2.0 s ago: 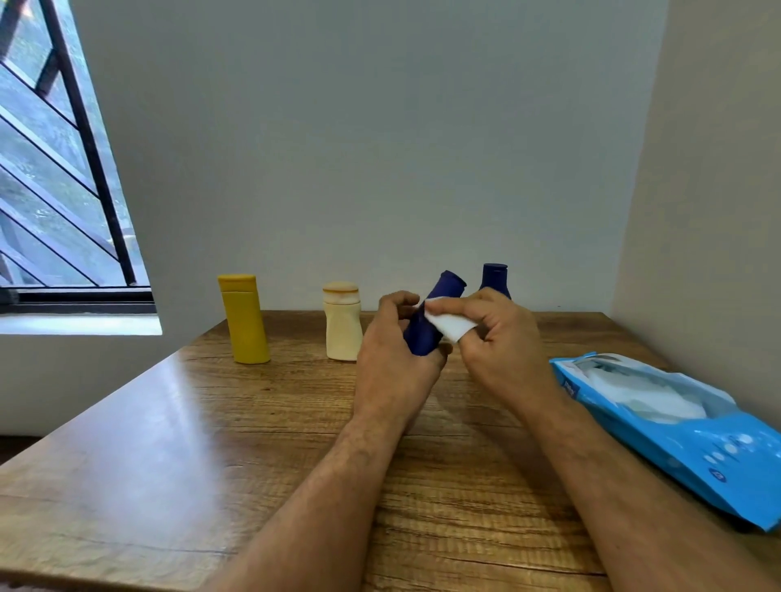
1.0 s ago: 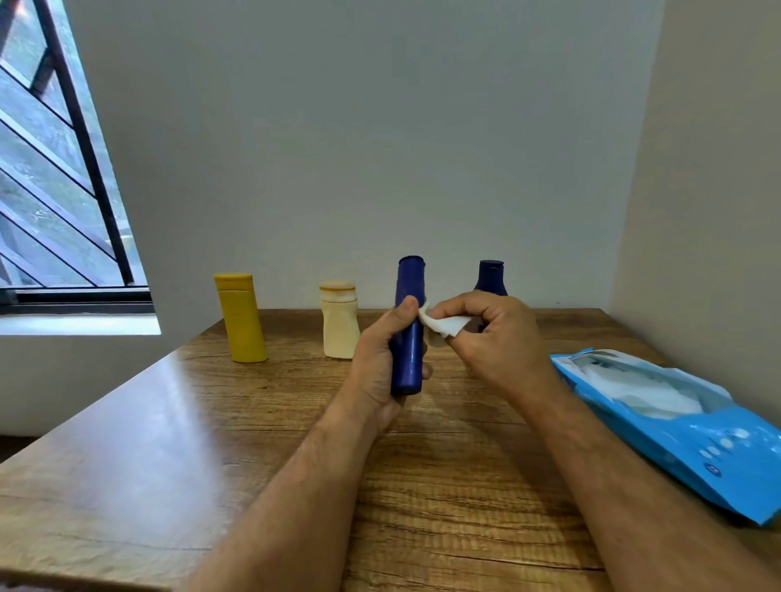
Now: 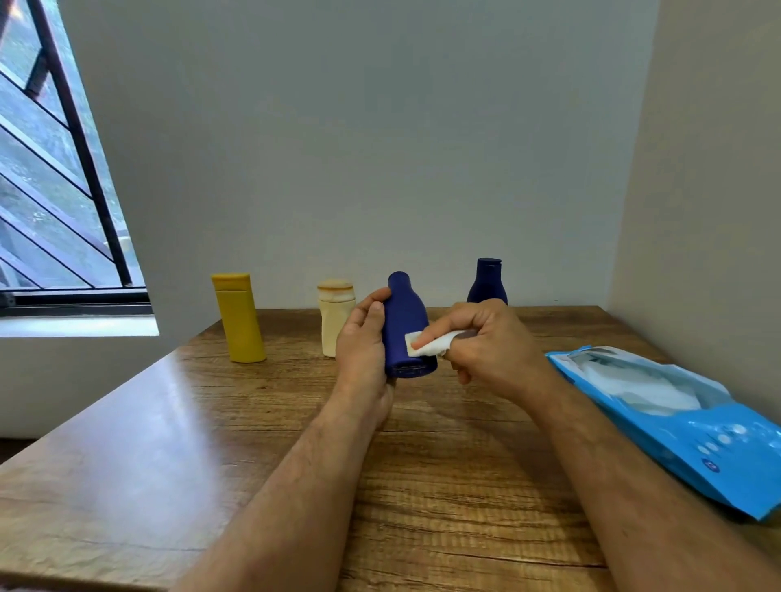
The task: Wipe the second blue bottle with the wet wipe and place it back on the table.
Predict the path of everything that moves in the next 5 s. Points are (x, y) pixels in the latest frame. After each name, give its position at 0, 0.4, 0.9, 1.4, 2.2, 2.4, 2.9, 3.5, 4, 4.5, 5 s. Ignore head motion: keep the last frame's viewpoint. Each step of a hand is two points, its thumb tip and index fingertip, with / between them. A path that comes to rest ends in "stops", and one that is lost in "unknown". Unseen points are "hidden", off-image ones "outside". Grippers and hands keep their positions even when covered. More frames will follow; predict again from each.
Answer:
dark blue bottle: (405, 325) (424, 298) (417, 314) (398, 320) (408, 319) (409, 323) (411, 316) (410, 315) (416, 319) (420, 327) (435, 330)
white wet wipe: (431, 344) (461, 300) (459, 304) (435, 325) (446, 301) (443, 311) (467, 286) (451, 310) (450, 310) (459, 299) (461, 299)
left hand: (380, 304)/(392, 293) (410, 327)/(421, 290) (452, 327)/(426, 311) (410, 338)/(399, 304) (417, 342)/(413, 304) (425, 342)/(421, 304) (436, 343)/(431, 309) (419, 309)/(401, 288) (399, 306)/(420, 289) (440, 314)/(428, 301) (458, 335)/(447, 324)
right hand: (445, 348)/(412, 337) (458, 306)/(439, 289) (449, 288)/(438, 284) (434, 325)/(414, 311) (443, 302)/(428, 285) (441, 310)/(426, 295) (467, 286)/(453, 266) (453, 310)/(433, 296) (446, 301)/(435, 291) (460, 290)/(447, 274) (472, 302)/(444, 284)

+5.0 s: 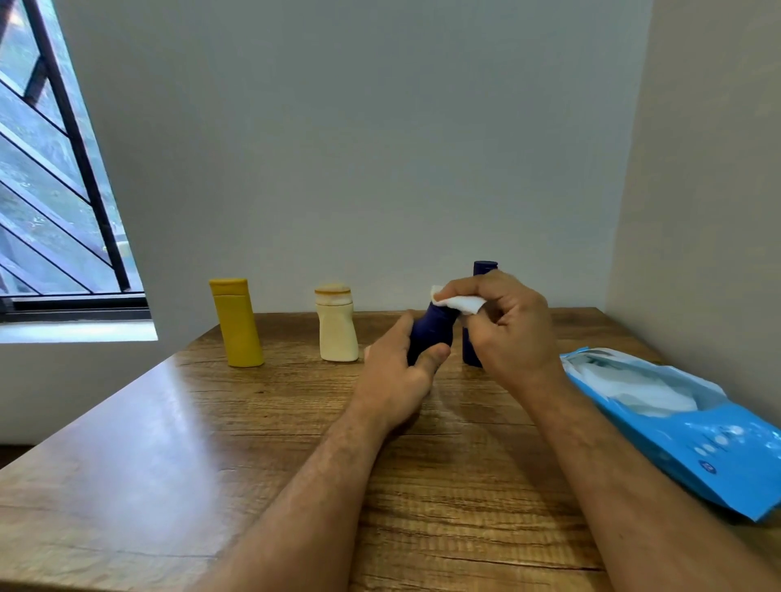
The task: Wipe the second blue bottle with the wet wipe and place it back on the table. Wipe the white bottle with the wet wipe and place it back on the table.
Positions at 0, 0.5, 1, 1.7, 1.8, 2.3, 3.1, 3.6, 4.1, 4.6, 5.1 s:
dark blue bottle: (431, 333) (424, 330) (395, 329) (408, 312) (407, 310) (409, 310) (401, 278) stops
creamy white bottle: (337, 323) (337, 323) (337, 323) (337, 323) (337, 323) (337, 323) (337, 323) (337, 317) (367, 326) (392, 340) (387, 336)
white wet wipe: (458, 303) (461, 296) (451, 314) (441, 333) (441, 334) (442, 336) (435, 341) (427, 343) (436, 330) (429, 324) (408, 377)
left hand: (455, 338)/(444, 327) (453, 342)/(427, 316) (421, 351)/(376, 331) (429, 341)/(388, 326) (429, 341)/(389, 328) (434, 348)/(392, 336) (367, 319)/(304, 306) (360, 313)/(320, 309) (377, 318)/(372, 310) (377, 323)/(406, 323) (375, 319)/(400, 323)
right hand: (468, 305)/(440, 287) (465, 298)/(439, 283) (458, 317)/(433, 301) (447, 331)/(427, 320) (447, 333)/(428, 321) (444, 335)/(427, 323) (439, 339)/(419, 326) (432, 342)/(411, 331) (441, 332)/(421, 315) (430, 323)/(412, 309) (402, 377)/(388, 366)

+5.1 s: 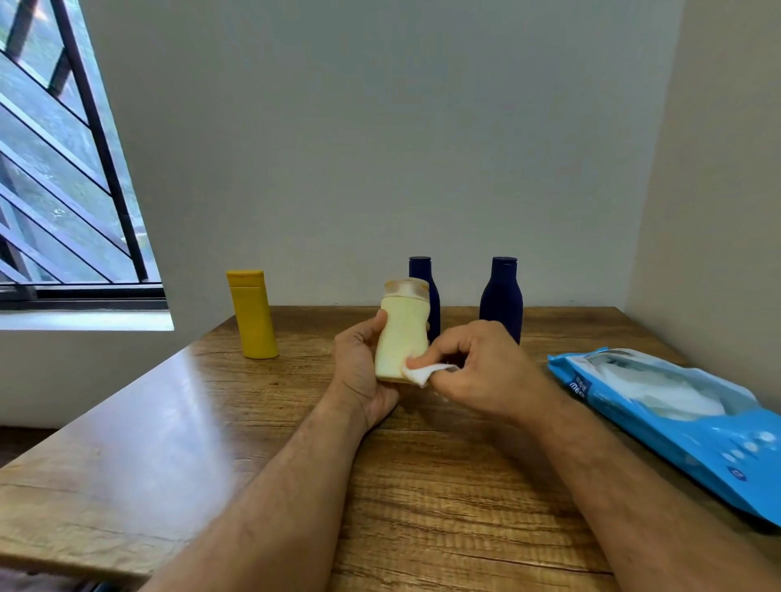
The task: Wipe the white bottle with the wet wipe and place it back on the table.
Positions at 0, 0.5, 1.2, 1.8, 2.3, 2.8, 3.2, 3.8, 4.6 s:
creamy white bottle: (404, 331) (411, 334) (418, 337) (425, 339) (423, 337) (420, 336) (421, 339) (414, 333) (420, 336)
white wet wipe: (425, 372) (420, 374) (420, 376) (425, 365) (419, 383) (424, 380) (445, 327) (441, 350) (440, 358)
left hand: (392, 314)/(416, 318) (398, 319)/(437, 327) (407, 321)/(441, 329) (411, 324)/(446, 332) (407, 323)/(444, 334) (404, 317)/(443, 328) (407, 315)/(435, 321) (401, 314)/(431, 317) (421, 304)/(447, 327)
right hand: (419, 373)/(405, 361) (410, 375)/(399, 361) (420, 378)/(400, 365) (427, 363)/(403, 354) (424, 386)/(393, 375) (429, 380)/(397, 373) (450, 327)/(424, 307) (438, 345)/(412, 338) (428, 351)/(407, 347)

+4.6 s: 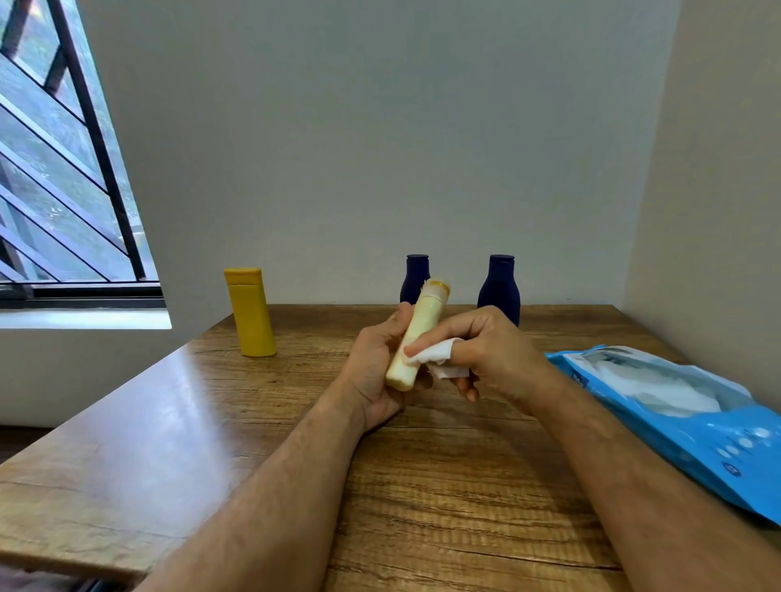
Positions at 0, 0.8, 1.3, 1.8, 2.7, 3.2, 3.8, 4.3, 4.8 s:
white wet wipe: (437, 355) (451, 321) (447, 324) (447, 320) (444, 326) (447, 325) (467, 310) (467, 300) (466, 298)
left hand: (418, 302)/(445, 325) (399, 298)/(443, 317) (396, 298)/(436, 315) (390, 296)/(432, 311) (400, 293)/(434, 310) (410, 299)/(441, 316) (440, 313)/(428, 295) (445, 342)/(421, 307) (436, 339)/(413, 306)
right hand: (425, 348)/(404, 345) (455, 321)/(429, 305) (448, 325)/(423, 310) (453, 318)/(426, 303) (443, 324)/(420, 314) (445, 322)/(422, 310) (466, 304)/(445, 296) (468, 299)/(449, 284) (457, 294)/(447, 275)

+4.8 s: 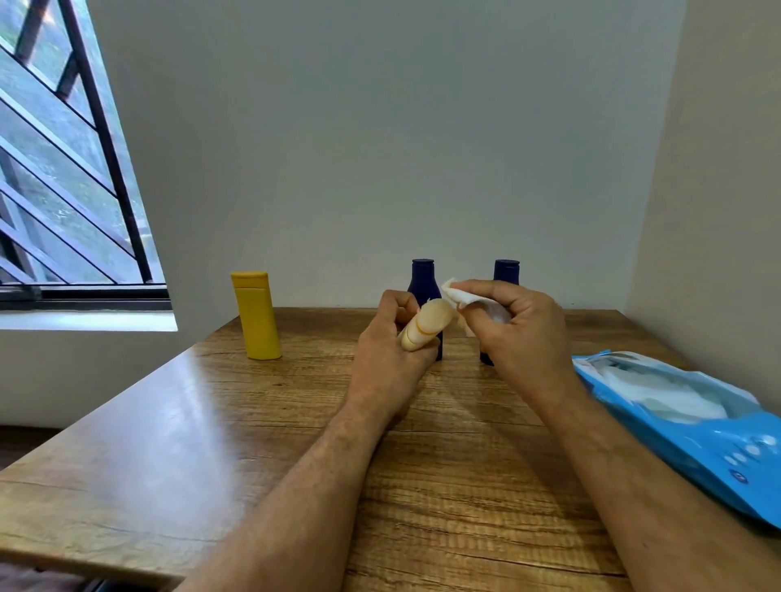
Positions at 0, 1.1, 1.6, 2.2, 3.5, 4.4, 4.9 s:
creamy white bottle: (426, 325) (421, 328) (419, 324) (414, 327) (411, 328) (409, 336) (380, 319)
white wet wipe: (472, 302) (454, 317) (456, 314) (441, 335) (451, 320) (445, 326) (434, 325)
left hand: (442, 342)/(420, 309) (437, 334)/(420, 311) (433, 337)/(413, 310) (433, 337)/(409, 313) (421, 306)/(427, 296) (389, 295)/(423, 306) (342, 286)/(373, 296)
right hand: (463, 297)/(454, 278) (451, 319)/(435, 297) (456, 318)/(438, 294) (446, 338)/(423, 318) (456, 325)/(434, 299) (440, 322)/(425, 304) (439, 321)/(420, 297)

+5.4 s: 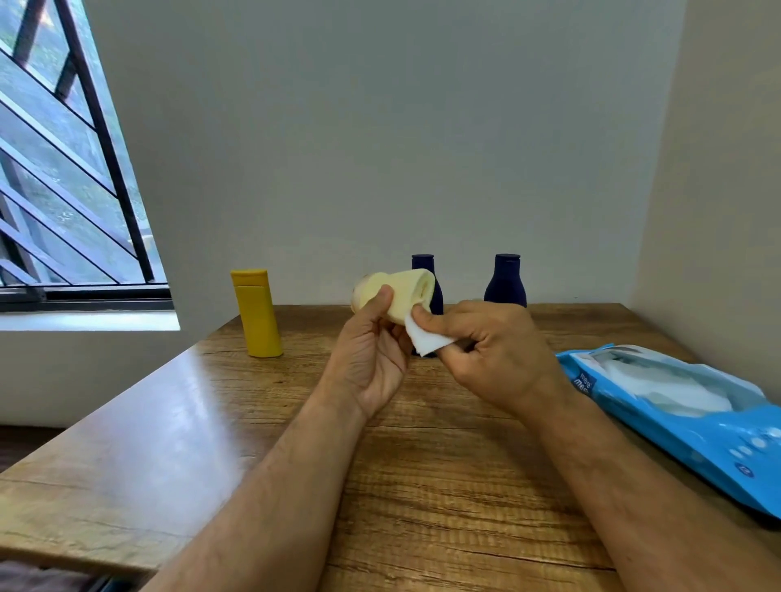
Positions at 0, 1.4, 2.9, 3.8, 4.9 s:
creamy white bottle: (395, 295) (405, 304) (385, 323) (414, 330) (430, 344)
white wet wipe: (427, 337) (453, 310) (433, 347) (438, 321) (446, 319)
left hand: (397, 292)/(408, 290) (405, 301)/(414, 298) (375, 302)/(409, 299) (396, 320)/(421, 314) (414, 311)/(449, 318)
right hand: (425, 333)/(411, 306) (448, 300)/(444, 278) (427, 341)/(413, 317) (448, 315)/(426, 296) (444, 317)/(431, 299)

